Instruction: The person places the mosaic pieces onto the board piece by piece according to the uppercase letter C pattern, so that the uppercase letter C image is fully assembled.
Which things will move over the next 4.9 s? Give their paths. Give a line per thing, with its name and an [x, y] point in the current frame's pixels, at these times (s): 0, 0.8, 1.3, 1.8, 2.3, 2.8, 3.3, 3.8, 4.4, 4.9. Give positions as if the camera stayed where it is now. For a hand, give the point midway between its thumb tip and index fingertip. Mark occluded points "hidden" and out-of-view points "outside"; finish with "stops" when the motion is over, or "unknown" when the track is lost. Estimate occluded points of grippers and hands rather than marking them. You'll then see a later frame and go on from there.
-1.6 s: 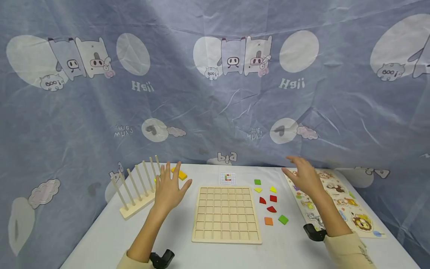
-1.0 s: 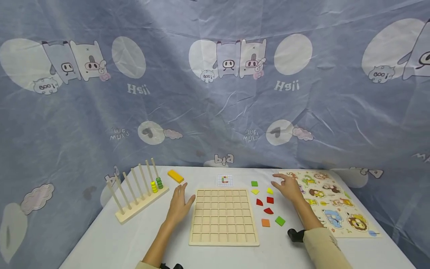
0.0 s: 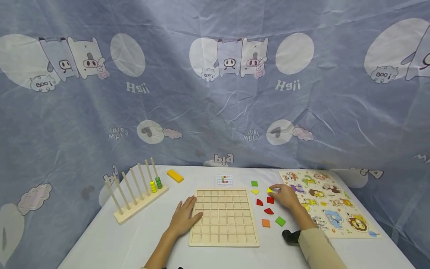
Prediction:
yellow quarter-circle tile: [270, 191] [257, 184] [234, 185] [228, 195] stops
right hand: [274, 192] [261, 185] [238, 186] [232, 196] [232, 199] [232, 199] [246, 191] [273, 193] [277, 200] [271, 196]

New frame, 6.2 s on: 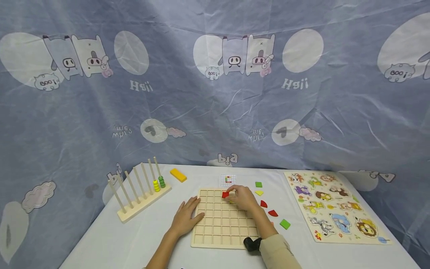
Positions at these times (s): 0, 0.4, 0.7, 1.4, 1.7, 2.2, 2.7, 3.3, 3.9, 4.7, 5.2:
yellow quarter-circle tile: [259, 193] [259, 193] [259, 193] [259, 193] [259, 193] [260, 193] [260, 194] [249, 187] [226, 188] [216, 197] [217, 199]
right hand: [230, 196] [231, 200] [231, 198] [259, 189] [264, 191] [266, 194] [266, 194] [254, 187] [232, 188] [222, 197] [223, 199]

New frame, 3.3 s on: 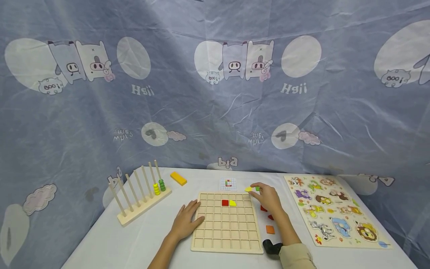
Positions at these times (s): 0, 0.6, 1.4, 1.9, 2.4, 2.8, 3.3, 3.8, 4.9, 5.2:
yellow quarter-circle tile: [249, 190] [226, 191] [216, 200] stops
green square tile: [258, 189] [258, 189] [258, 189] [258, 189] [258, 189] [258, 189] [258, 189] [258, 189] [262, 185] [257, 178]
right hand: [254, 190] [232, 191] [222, 200] [223, 203] [223, 203] [225, 201] [247, 184] [261, 180] [267, 184] [262, 179]

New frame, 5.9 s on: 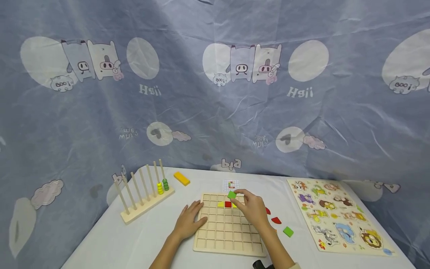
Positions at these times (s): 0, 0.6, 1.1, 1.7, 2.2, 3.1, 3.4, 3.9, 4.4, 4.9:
green square tile: [232, 195] [221, 206] [221, 209] stops
green square tile: [288, 232] [288, 232] [288, 232] [288, 232] [288, 232] [288, 232] [288, 231] [288, 231] [287, 226] [260, 219]
right hand: [236, 197] [226, 207] [225, 210] [225, 209] [233, 207] [293, 223] [294, 230] [295, 234] [292, 228] [267, 221]

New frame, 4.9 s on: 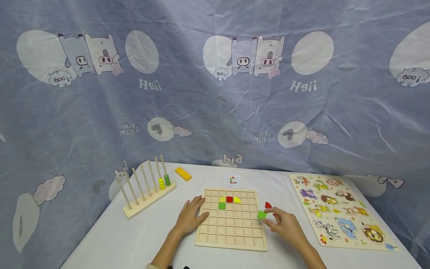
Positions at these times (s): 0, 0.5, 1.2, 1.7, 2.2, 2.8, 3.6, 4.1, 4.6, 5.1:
green square tile: [261, 215] [237, 212] [223, 212] stops
red quarter-circle tile: [277, 215] [277, 215] [277, 215] [277, 215] [277, 215] [277, 215] [279, 215] [275, 211] [252, 210] [230, 216]
right hand: [268, 217] [243, 213] [229, 213] [227, 213] [238, 210] [276, 212] [284, 217] [280, 213] [257, 213] [235, 219]

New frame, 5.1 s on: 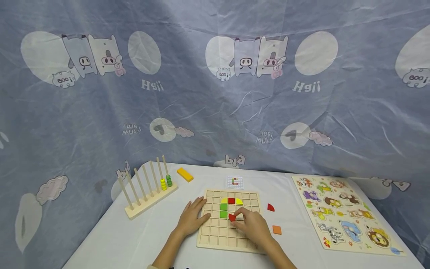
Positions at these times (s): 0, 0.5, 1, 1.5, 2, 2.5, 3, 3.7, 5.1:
red quarter-circle tile: [232, 217] [224, 222] stops
orange square tile: [277, 230] [277, 230] [277, 230] [277, 230] [277, 230] [276, 229] [276, 228] [267, 219] [232, 223]
right hand: [237, 220] [229, 223] [229, 223] [229, 222] [241, 219] [271, 220] [282, 230] [273, 222] [237, 224]

